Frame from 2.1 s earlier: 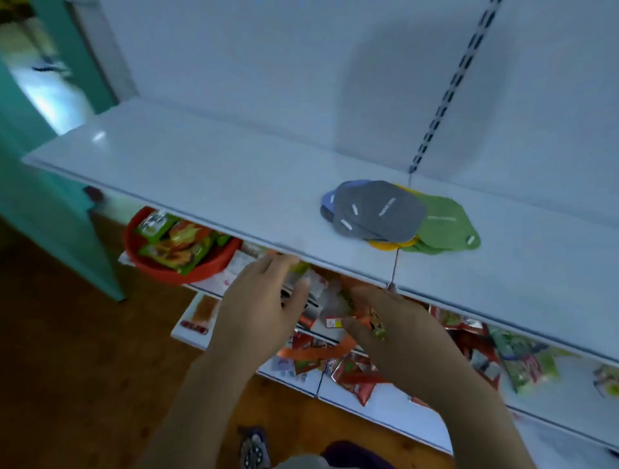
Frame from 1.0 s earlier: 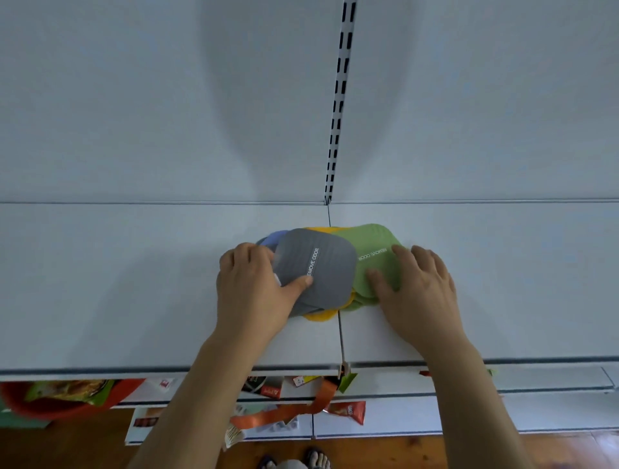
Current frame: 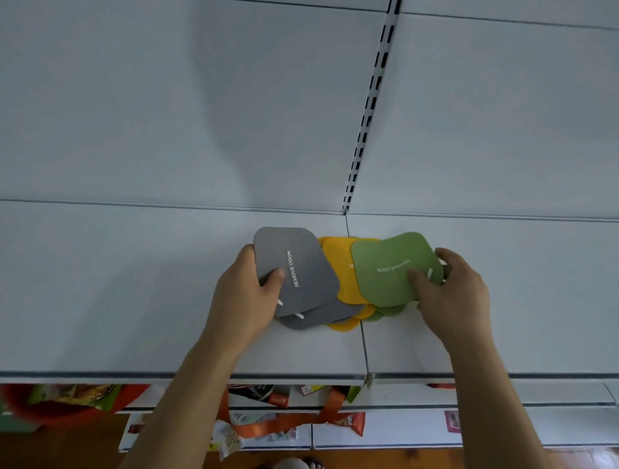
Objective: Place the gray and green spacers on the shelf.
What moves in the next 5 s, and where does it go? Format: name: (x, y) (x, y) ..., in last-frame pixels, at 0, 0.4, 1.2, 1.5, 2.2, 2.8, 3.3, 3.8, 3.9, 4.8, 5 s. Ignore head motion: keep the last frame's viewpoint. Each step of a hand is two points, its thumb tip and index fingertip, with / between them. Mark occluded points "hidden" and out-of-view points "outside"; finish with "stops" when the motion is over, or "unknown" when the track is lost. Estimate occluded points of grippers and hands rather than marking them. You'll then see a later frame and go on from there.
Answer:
gray square spacer: (294, 270) (305, 263) outside outside outside outside outside outside outside outside outside
green square spacer: (395, 269) (403, 288) outside outside outside outside outside outside outside outside outside
left hand: (277, 268)/(267, 262) (283, 269)/(281, 249) outside outside outside outside outside outside outside outside outside
right hand: (414, 273)/(431, 254) (437, 309)/(434, 294) outside outside outside outside outside outside outside outside outside

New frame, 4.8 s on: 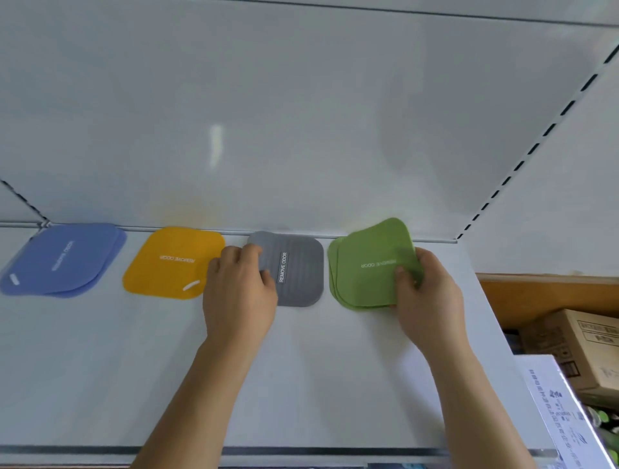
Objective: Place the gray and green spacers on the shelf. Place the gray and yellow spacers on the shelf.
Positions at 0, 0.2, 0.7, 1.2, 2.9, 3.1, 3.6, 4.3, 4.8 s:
gray square spacer: (284, 269) (284, 269) (285, 269) (274, 276) stops
green square spacer: (378, 264) (375, 268) (375, 269) (367, 279) stops
left hand: (260, 277)/(253, 255) (270, 282)/(262, 263) (285, 298)/(281, 280) (238, 343)/(226, 321) outside outside unknown
right hand: (406, 273)/(398, 257) (398, 285)/(409, 247) (410, 286)/(408, 246) (340, 309)/(349, 277) outside outside outside outside outside

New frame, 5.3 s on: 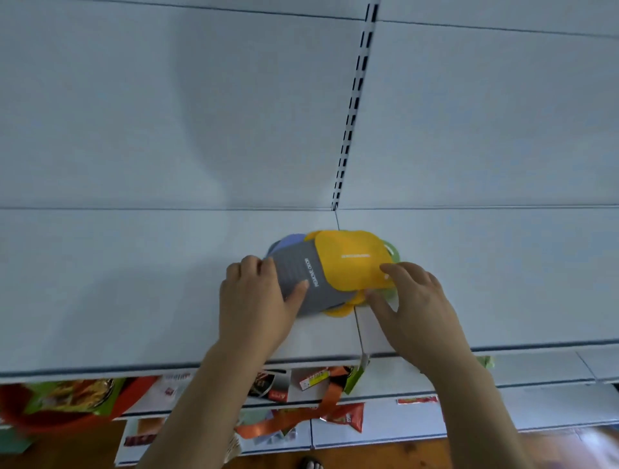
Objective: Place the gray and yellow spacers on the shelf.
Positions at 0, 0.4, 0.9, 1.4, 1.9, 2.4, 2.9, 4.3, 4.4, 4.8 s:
gray square spacer: (306, 277) (309, 275) (315, 271) (304, 276) (353, 284) outside outside outside outside outside
yellow square spacer: (354, 258) (353, 259) (355, 256) (375, 261) (442, 295) outside outside outside outside outside
left hand: (304, 284)/(269, 271) (313, 279)/(276, 261) (314, 273)/(293, 258) (284, 268)/(272, 249) (328, 271)/(326, 253) (562, 359)/(565, 344) outside outside outside outside
right hand: (369, 293)/(382, 272) (359, 278)/(381, 251) (364, 275)/(381, 259) (396, 276)/(398, 271) (474, 323)/(478, 297) outside outside outside outside outside

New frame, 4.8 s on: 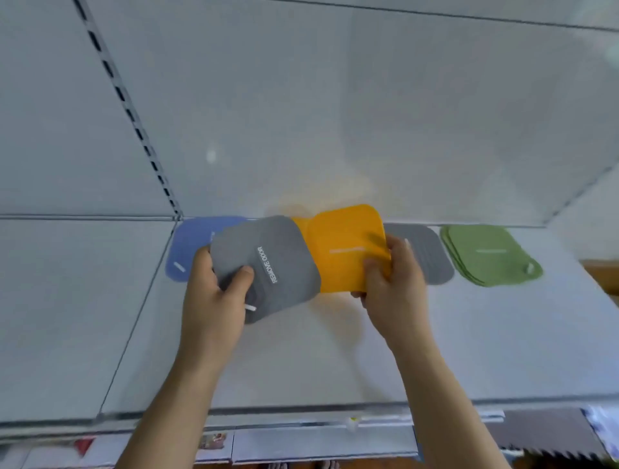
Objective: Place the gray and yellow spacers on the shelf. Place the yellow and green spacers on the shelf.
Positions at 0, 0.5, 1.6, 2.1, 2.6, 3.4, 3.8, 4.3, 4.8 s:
gray square spacer: (266, 266) (265, 270) (436, 254) (435, 258) (430, 276) hidden hidden hidden hidden
yellow square spacer: (347, 249) (318, 240) (313, 248) (313, 248) (313, 248) hidden hidden hidden hidden
left hand: (250, 270)/(239, 253) (240, 280)/(228, 262) (398, 246)/(386, 222) (390, 275)/(375, 258) (265, 448)/(243, 431) outside outside outside unknown
right hand: (377, 268)/(372, 243) (334, 258)/(347, 215) (474, 348)/(468, 337) (469, 351)/(462, 338) (373, 401)/(360, 384) outside outside outside outside

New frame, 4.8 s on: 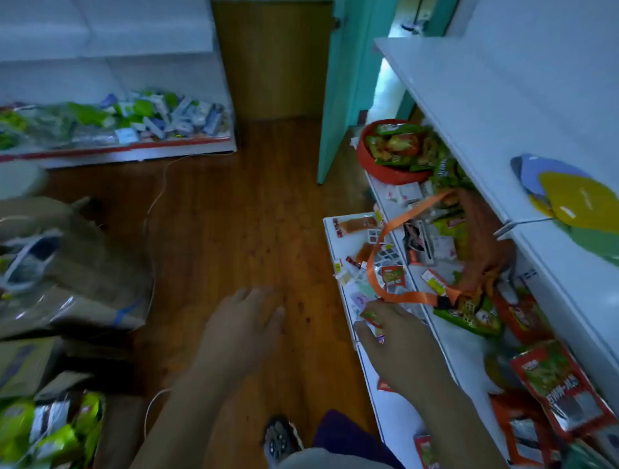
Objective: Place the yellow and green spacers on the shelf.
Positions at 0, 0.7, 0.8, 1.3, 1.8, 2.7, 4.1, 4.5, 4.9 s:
yellow square spacer: (583, 202) (583, 202) (583, 202) (583, 202) (578, 198) (559, 147) (591, 181) outside outside
green square spacer: (600, 241) (600, 241) (600, 241) (600, 241) (600, 241) (598, 226) (603, 287) outside outside
left hand: (281, 308)/(271, 289) (412, 134)/(413, 120) (437, 127)/(441, 115) (524, 168)/(521, 170) (546, 202)/(538, 187) (536, 146)/(546, 140) (567, 183)/(595, 171) (618, 347)/outside outside
right hand: (358, 324)/(363, 310) (440, 148)/(447, 146) (461, 137)/(466, 139) (533, 224)/(556, 232) (557, 223)/(571, 240) (595, 233)/outside (618, 326)/outside outside unknown

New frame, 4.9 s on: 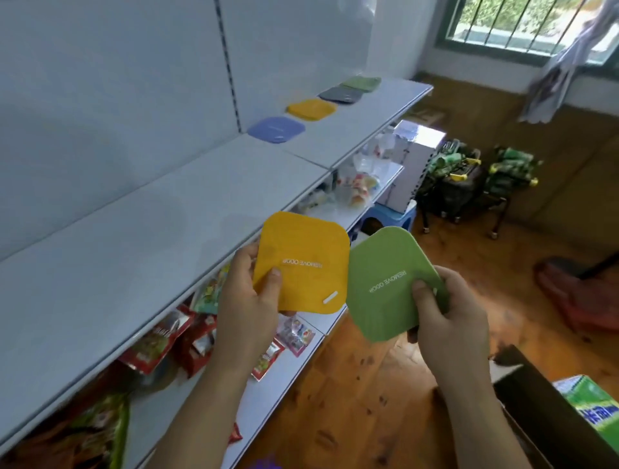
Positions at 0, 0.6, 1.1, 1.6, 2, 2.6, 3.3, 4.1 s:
yellow square spacer: (302, 263) (353, 154) (360, 119) (326, 102) (313, 101) (310, 108) stops
green square spacer: (391, 282) (412, 163) (408, 123) (381, 105) (370, 95) (377, 82) (366, 85) (370, 72)
left hand: (275, 267)/(272, 246) (334, 161)/(331, 149) (344, 129)/(341, 120) (315, 119)/(308, 109) (304, 113)/(288, 101) (349, 115)/(340, 109) (364, 113)/(352, 118) (370, 113)/(360, 120)
right hand: (420, 285)/(413, 277) (431, 170)/(426, 162) (422, 127)/(417, 120) (392, 104)/(389, 100) (381, 94)/(379, 92) (386, 79)/(384, 77) (377, 75)/(371, 68) (379, 88)/(374, 82)

